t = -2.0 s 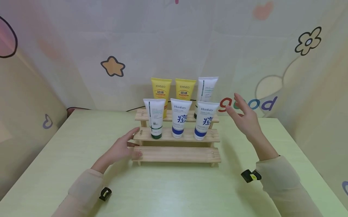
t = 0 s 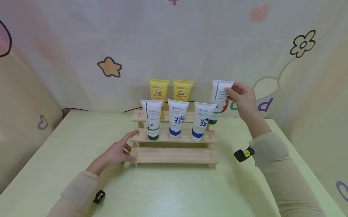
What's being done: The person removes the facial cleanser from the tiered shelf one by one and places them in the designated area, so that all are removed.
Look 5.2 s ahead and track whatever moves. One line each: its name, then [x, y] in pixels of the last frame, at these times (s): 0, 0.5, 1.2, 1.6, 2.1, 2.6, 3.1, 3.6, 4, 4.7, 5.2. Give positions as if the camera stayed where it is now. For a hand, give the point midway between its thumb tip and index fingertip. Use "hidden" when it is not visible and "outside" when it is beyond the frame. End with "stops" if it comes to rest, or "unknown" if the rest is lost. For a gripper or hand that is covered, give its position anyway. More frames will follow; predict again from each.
white tube with green cap: [219, 101] [234, 104] [237, 126] [236, 132] [234, 133] [233, 135] stops
right hand: [223, 88] [238, 90] [238, 110] [236, 115] [233, 117] [231, 120] [239, 120] [239, 113] [235, 106] [217, 92] [200, 86]

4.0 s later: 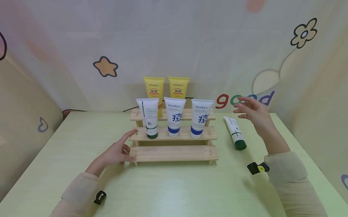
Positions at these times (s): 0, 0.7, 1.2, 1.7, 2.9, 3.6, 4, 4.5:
yellow cleanser tube: [178, 93] [178, 93] [178, 93] [178, 93] [181, 91] [195, 86] [209, 83] [227, 86]
right hand: [235, 102] [215, 88] [197, 83] [185, 80] [186, 81] [203, 72] [216, 71] [232, 73]

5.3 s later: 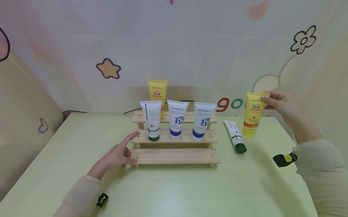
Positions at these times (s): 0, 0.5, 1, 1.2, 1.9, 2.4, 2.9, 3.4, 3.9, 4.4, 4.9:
yellow cleanser tube: [254, 114] [261, 129] [257, 136] [255, 135] [252, 138] [253, 142] stops
right hand: [255, 99] [258, 112] [252, 118] [251, 119] [251, 123] [259, 115] [258, 111] [248, 109] [231, 107] [211, 102] [188, 96]

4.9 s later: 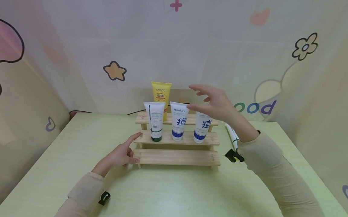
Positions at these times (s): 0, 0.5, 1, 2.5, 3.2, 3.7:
yellow cleanser tube: [160, 98] [160, 98] [160, 98] [174, 89] [202, 82] [225, 85]
right hand: [190, 98] [174, 87] [167, 87] [178, 80] [206, 73] [227, 76]

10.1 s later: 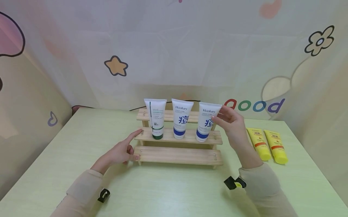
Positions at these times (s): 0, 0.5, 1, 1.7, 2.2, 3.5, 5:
white and blue Hankey tube: [207, 122] [208, 123] [222, 131] [242, 154] [247, 172] [252, 184] [251, 180]
right hand: [213, 110] [212, 111] [226, 117] [244, 135] [247, 146] [250, 159] [220, 124]

